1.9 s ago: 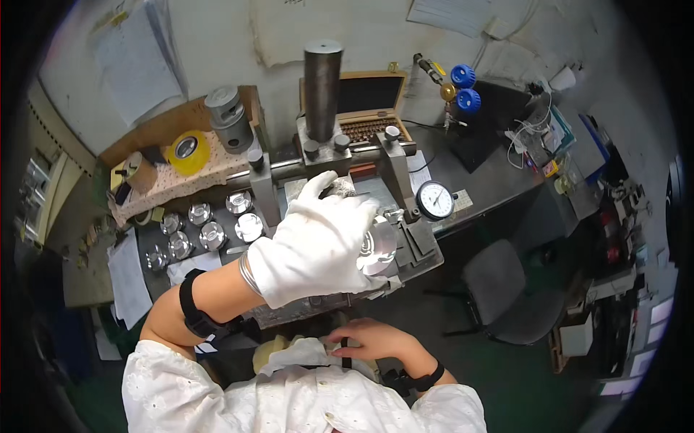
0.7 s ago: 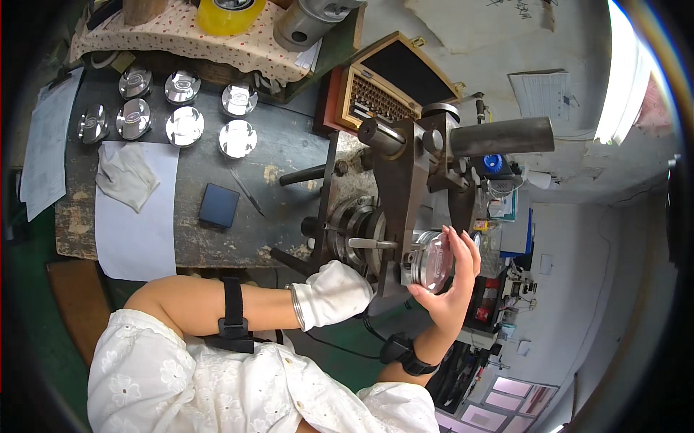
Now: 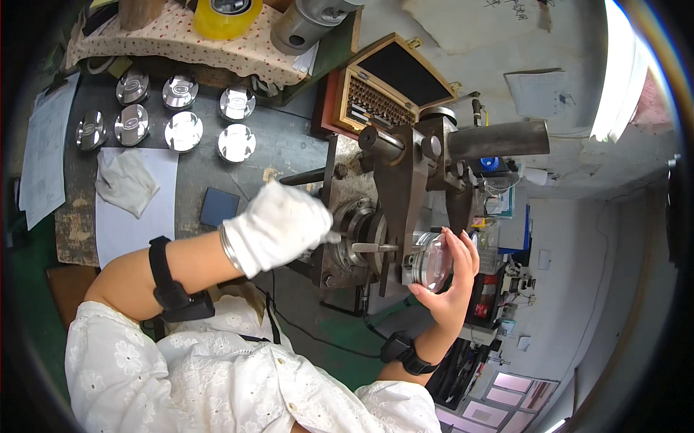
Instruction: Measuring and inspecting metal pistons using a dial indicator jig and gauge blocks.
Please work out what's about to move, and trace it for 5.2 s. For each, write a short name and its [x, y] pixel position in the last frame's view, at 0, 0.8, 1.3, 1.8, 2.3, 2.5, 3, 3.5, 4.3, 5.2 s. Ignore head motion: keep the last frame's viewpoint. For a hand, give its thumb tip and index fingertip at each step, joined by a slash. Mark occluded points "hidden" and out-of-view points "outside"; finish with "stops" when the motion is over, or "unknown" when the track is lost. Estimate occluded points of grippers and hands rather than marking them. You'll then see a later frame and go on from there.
shiny aluminium piston: [429, 261] [428, 262] [427, 263] [432, 259] [418, 254] [418, 254] [413, 252] [400, 243] [406, 246] [412, 244]
left hand: [311, 228]/[303, 231] [329, 274]/[316, 272] [322, 247]/[313, 244] [326, 244]/[306, 239] [389, 349]/[354, 335] [418, 299]/[458, 256] [394, 270]/[432, 219] [381, 268]/[418, 201] [388, 269]/[420, 203] [388, 268]/[424, 204]
right hand: [407, 285]/[448, 235] [404, 287]/[447, 234] [401, 291]/[447, 234] [402, 287]/[448, 231] [465, 308]/[454, 289] [436, 275]/[422, 278] [384, 242]/[384, 238] [387, 234]/[383, 232] [379, 244]/[378, 252] [378, 245]/[377, 253]

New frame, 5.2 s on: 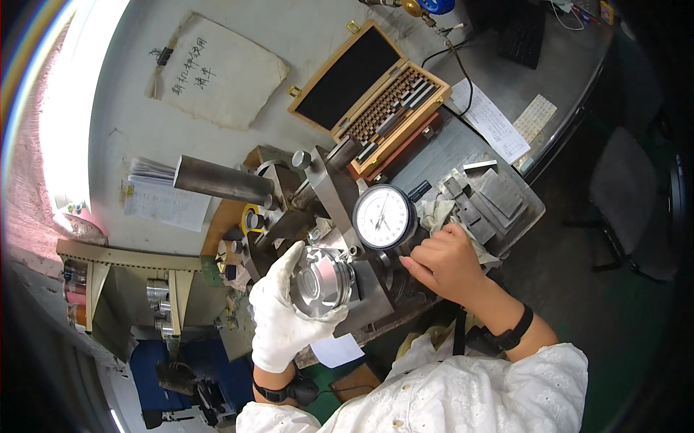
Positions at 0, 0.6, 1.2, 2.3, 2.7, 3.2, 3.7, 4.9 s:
shiny aluminium piston: [321, 283] [321, 283] [296, 287] [339, 280] [340, 281] [339, 283] [338, 280] [338, 275]
steel height-adjusting ring with lever: hidden hidden hidden [376, 275] [389, 272] [398, 271] [382, 283] [373, 272]
left hand: [339, 307]/[299, 247] [340, 304]/[299, 248] [325, 334]/[268, 287] [377, 323]/[368, 328] [388, 326]/[377, 328] [396, 325]/[387, 327] [349, 256]/[345, 252] [355, 283]/[348, 286]
right hand: [407, 263]/[425, 266] [407, 293]/[428, 295] [452, 280]/[473, 277] [367, 304]/[340, 239] [367, 303]/[340, 239] [361, 307]/[342, 240] [354, 302]/[338, 231] [358, 299]/[333, 233]

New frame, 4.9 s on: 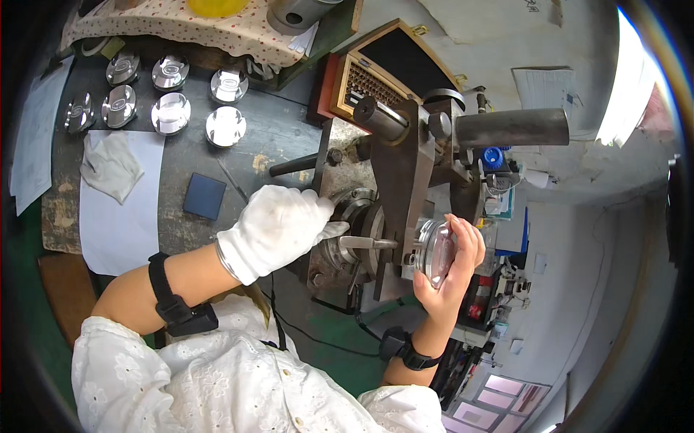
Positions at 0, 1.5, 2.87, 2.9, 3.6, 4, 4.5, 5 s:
dial indicator on steel jig arm: [500, 257] [500, 257] [463, 250] [458, 250] [477, 247] stops
left hand: [326, 224]/[309, 219] [400, 270]/[450, 208] [426, 244]/[404, 252] [423, 247]/[396, 250] [441, 245]/[435, 263] [445, 241]/[434, 269] [451, 310]/[420, 282] [428, 328]/[455, 268]
right hand: [407, 269]/[455, 223] [474, 234]/[473, 224] [459, 165]/[466, 163] [459, 165]/[466, 163] [468, 164]/[464, 166] [463, 166]/[471, 166] [466, 163]/[467, 161] [465, 160]/[472, 163]

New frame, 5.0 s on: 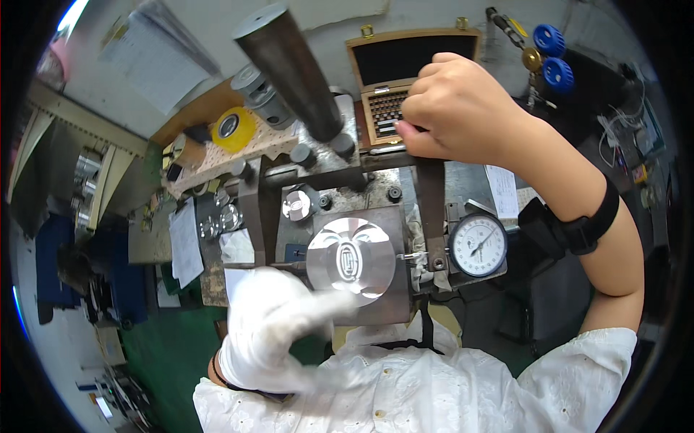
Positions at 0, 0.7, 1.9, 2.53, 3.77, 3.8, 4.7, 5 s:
shiny aluminium piston: [350, 261] [347, 268] [341, 268] [345, 268] [382, 268] [382, 268] [393, 270] [395, 273]
dial indicator on steel jig arm: [478, 245] [478, 245] [412, 240] stops
left hand: [353, 368]/[349, 292] [356, 297]/[335, 209] [341, 297]/[334, 215] [344, 296]/[336, 217] [308, 348]/[291, 335] [309, 344]/[291, 333] [298, 314]/[293, 301] [295, 311]/[291, 302]
right hand: [409, 128]/[433, 122] [384, 134]/[413, 117] [397, 281]/[413, 280] [386, 297]/[401, 302] [383, 347]/[404, 317] [379, 335]/[395, 296] [389, 310]/[388, 235] [392, 311]/[388, 238]

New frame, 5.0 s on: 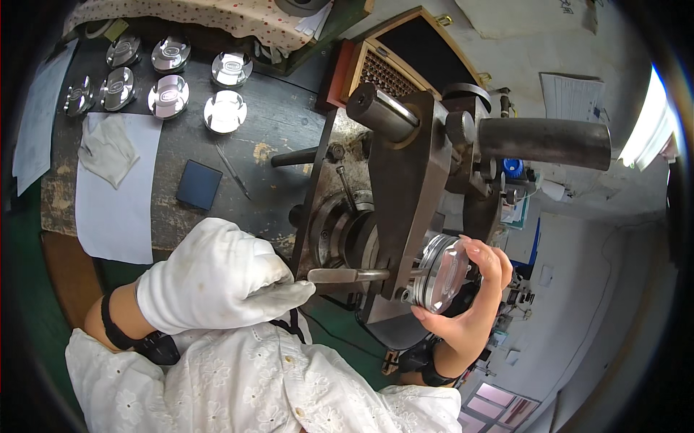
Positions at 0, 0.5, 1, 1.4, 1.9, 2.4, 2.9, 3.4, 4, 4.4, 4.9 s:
shiny aluminium piston: [440, 274] [431, 276] [385, 258] [385, 258] [397, 274] [412, 274] [445, 278] stops
steel jig arm with stop pin: [408, 192] [408, 192] [408, 192] [408, 192] [408, 192] [408, 192] [408, 192] [408, 192] [408, 182] [415, 182] [418, 182]
left hand: [290, 300]/[275, 284] [309, 303]/[279, 291] [357, 372]/[340, 355] [419, 339]/[466, 283] [389, 304]/[464, 221] [390, 304]/[461, 219] [397, 381]/[430, 332] [336, 321]/[318, 314] [408, 288]/[391, 290] [426, 281]/[397, 296] [417, 286]/[392, 287]
right hand: [417, 301]/[468, 253] [404, 312]/[466, 253] [521, 400]/[488, 407] [515, 369]/[486, 379] [468, 359]/[462, 358] [513, 350]/[483, 354] [508, 371]/[488, 362] [411, 320]/[457, 259] [455, 137]/[490, 140] [434, 105]/[487, 143] [441, 94]/[481, 130]

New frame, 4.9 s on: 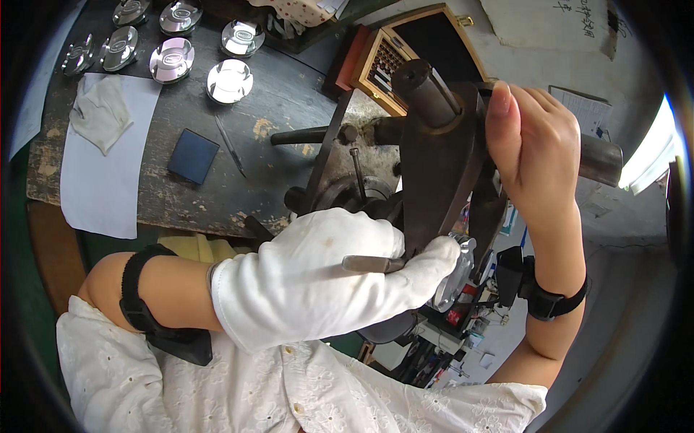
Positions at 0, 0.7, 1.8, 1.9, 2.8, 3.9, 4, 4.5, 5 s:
steel jig arm with stop pin: [439, 173] [438, 174] [438, 175] [438, 175] [438, 179] [443, 185] [440, 187] [433, 210] [433, 210]
left hand: [432, 280]/[401, 281] [430, 284]/[387, 284] [427, 279]/[406, 270] [430, 278]/[404, 269] [437, 279]/[434, 276] [132, 136]/[205, 235] [149, 16]/[184, 196] [505, 153]/[521, 70] [487, 179]/[532, 97]
right hand: [478, 88]/[508, 130] [470, 95]/[504, 119] [469, 93]/[505, 122] [469, 91]/[505, 123] [467, 95]/[512, 121] [468, 93]/[491, 115] [466, 95]/[492, 119] [460, 101]/[478, 112] [455, 113]/[475, 126]

